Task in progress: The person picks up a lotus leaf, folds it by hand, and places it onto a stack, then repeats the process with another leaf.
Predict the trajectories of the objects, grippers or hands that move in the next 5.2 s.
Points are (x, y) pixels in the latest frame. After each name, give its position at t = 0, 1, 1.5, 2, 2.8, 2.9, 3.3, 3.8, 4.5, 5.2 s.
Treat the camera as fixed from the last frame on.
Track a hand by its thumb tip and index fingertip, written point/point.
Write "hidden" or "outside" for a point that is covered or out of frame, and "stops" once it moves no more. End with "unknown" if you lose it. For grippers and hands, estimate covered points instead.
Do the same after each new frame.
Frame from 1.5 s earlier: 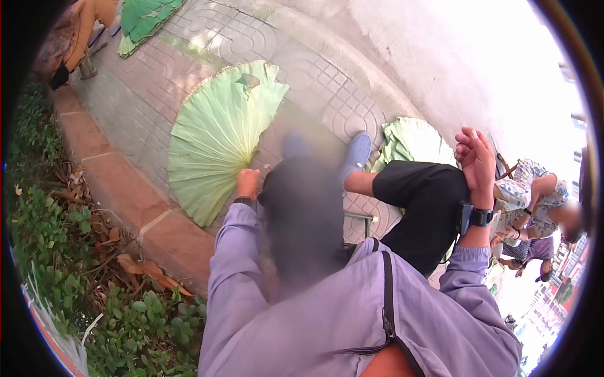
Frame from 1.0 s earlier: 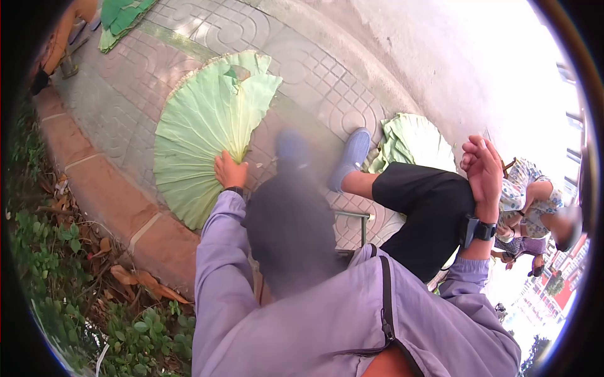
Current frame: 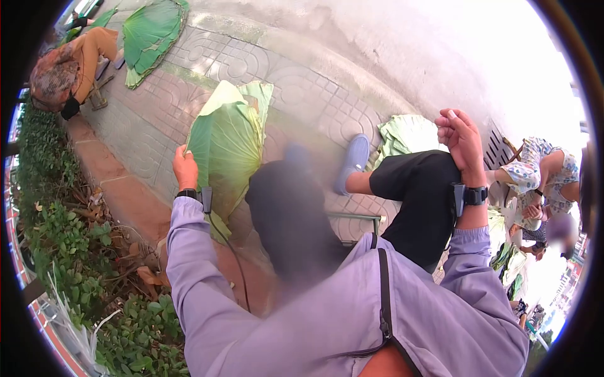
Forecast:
pale green folded lotus leaf: (217, 151) (290, 54) (418, 61) (471, 67) (335, 112) (336, 111) (352, 66) (345, 49) (337, 75) (327, 66)
left hand: (189, 152)/(186, 145) (244, 25)/(240, 14) (369, 49)/(364, 40) (396, 74)/(393, 62) (404, 109)/(396, 96) (407, 104)/(399, 91) (414, 98)/(410, 80) (410, 108)/(407, 82) (407, 127)/(406, 99) (406, 127)/(405, 100)
right hand: (452, 113)/(443, 112) (462, 126)/(457, 127) (462, 129)/(455, 127) (440, 96)/(419, 96) (390, 96)/(377, 94) (390, 91)/(379, 90) (392, 68)/(384, 72) (372, 72)/(366, 75) (351, 109)/(355, 106) (355, 91)/(352, 91)

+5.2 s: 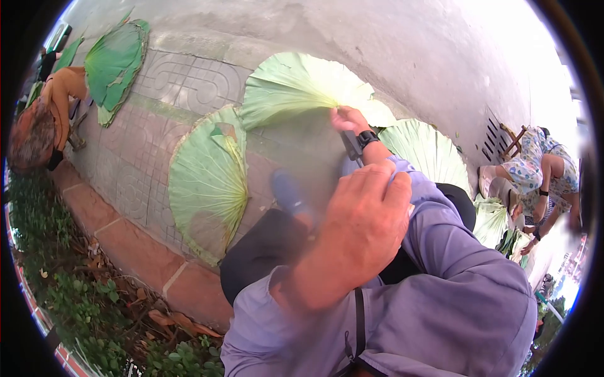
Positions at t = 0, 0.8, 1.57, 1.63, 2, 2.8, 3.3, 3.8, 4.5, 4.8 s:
pale green folded lotus leaf: (304, 85) (292, 84) (261, 85) (269, 81) (301, 79) (306, 95) (367, 132) stops
left hand: (406, 210)/(407, 175) (407, 201)/(405, 170) (403, 206)/(401, 174) (402, 207)/(399, 174) (401, 210)/(399, 176) (406, 211)/(408, 188) (417, 186)/(413, 155) (449, 202)/(442, 166) unknown
right hand: (340, 105)/(336, 106) (328, 97)/(328, 98) (277, 114)/(273, 106) (285, 111)/(281, 104) (316, 108)/(316, 106) (337, 116)/(339, 118) (476, 110)/(463, 100) (508, 207)/(505, 196) (495, 197)/(489, 188) (491, 190)/(482, 179)

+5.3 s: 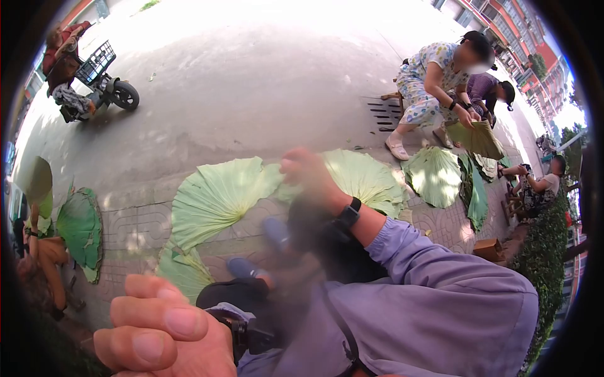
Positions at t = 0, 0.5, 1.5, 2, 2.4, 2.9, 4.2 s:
left hand: outside/(146, 371) outside outside/(230, 365) outside/(228, 359) unknown
right hand: (286, 162)/(284, 162) (291, 164)/(289, 164) (296, 164)/(294, 166) (298, 164)/(296, 166) (300, 166)/(298, 168) (298, 163)/(296, 165) (299, 161)/(297, 163)

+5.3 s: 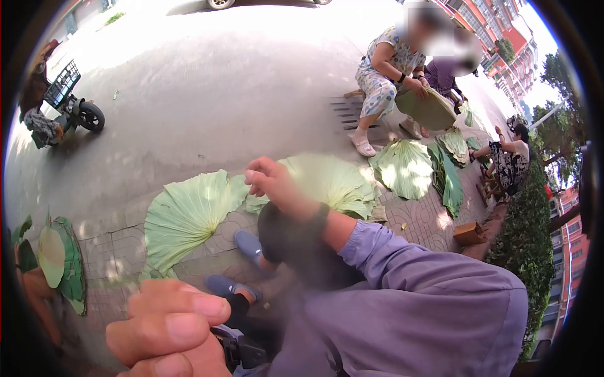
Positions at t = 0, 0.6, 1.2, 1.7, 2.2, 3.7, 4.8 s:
folded lotus leaf with brown patch: (177, 305) (177, 305) (177, 305) (177, 305) (177, 305) (171, 322) (159, 317)
left hand: outside/(155, 369) outside/(132, 363) (217, 360)/(147, 262) (216, 341)/(158, 252) (211, 324)/(167, 245) (202, 307)/(194, 313) (177, 333)/(172, 334)

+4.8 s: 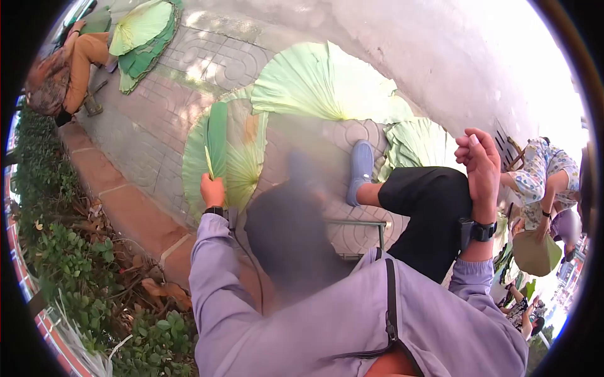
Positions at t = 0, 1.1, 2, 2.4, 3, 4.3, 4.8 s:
folded lotus leaf with brown patch: (213, 149) (234, 182) (253, 129) (387, 70) (390, 105) (359, 38) (336, 82)
left hand: (217, 178)/(210, 174) (217, 210)/(216, 208) (210, 160)/(206, 150) (350, 94)/(332, 73) (402, 144)/(398, 130) (413, 176)/(415, 143) (403, 177)/(404, 137)
right hand: (474, 138)/(467, 131) (479, 149)/(471, 143) (473, 165)/(466, 158) (439, 146)/(415, 146) (394, 125)/(383, 122) (367, 58)/(363, 58) (350, 107)/(348, 108)

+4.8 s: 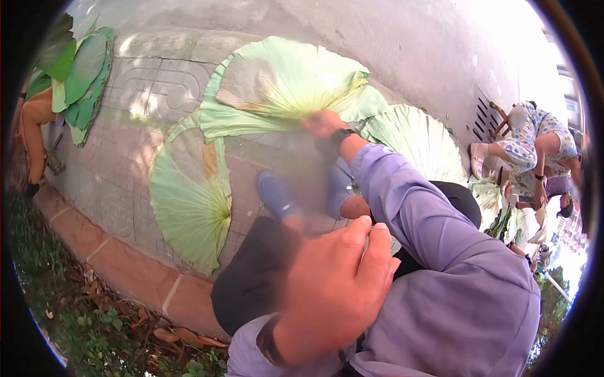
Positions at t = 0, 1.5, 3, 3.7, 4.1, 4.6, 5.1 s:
folded lotus leaf with brown patch: (293, 83) (291, 88) (336, 355) stops
left hand: (384, 265)/(386, 227) (389, 262)/(385, 227) (416, 237)/(399, 216) (390, 215)/(376, 196) (391, 217)/(381, 197) (404, 249)/(384, 202) (206, 237)/(203, 231)
right hand: (313, 111)/(311, 111) (316, 124)/(316, 126) (485, 208)/(480, 194) (480, 208)/(476, 198) (479, 207)/(475, 201) (480, 206)/(475, 198) (481, 207)/(475, 195)

